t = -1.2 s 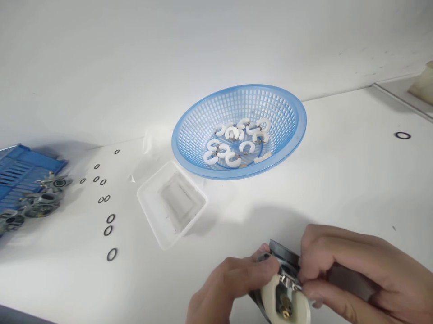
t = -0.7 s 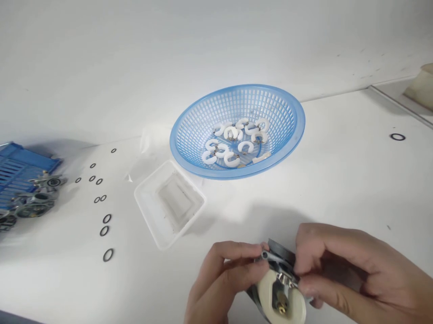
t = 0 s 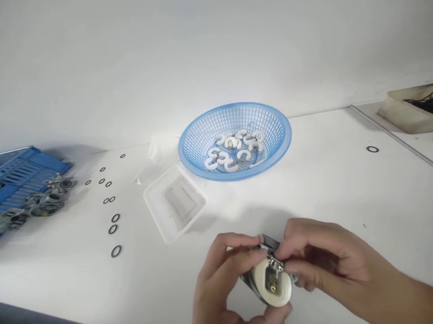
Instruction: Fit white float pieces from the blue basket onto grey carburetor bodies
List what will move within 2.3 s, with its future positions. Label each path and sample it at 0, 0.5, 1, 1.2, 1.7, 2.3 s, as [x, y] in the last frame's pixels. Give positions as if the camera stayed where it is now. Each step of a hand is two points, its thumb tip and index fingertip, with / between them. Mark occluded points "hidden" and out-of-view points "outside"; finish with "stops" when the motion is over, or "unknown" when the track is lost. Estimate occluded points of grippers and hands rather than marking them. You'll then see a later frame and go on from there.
left hand: [270, 299]/[265, 255] [266, 292]/[279, 264] [265, 287]/[267, 251] [265, 289]/[272, 256] [261, 289]/[271, 257] [258, 291]/[269, 257]
right hand: [282, 264]/[281, 270] [288, 274]/[284, 271] [286, 292]/[276, 264] [287, 291]/[278, 267] [284, 279]/[275, 267] [279, 276]/[278, 268]

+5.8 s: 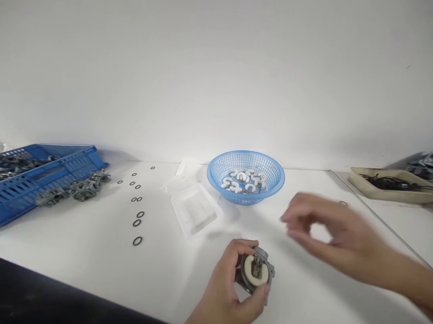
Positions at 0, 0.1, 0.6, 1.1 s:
right hand: [281, 239]/[276, 232] [274, 249]/[267, 242] [267, 261]/[262, 255] [266, 261]/[263, 259]

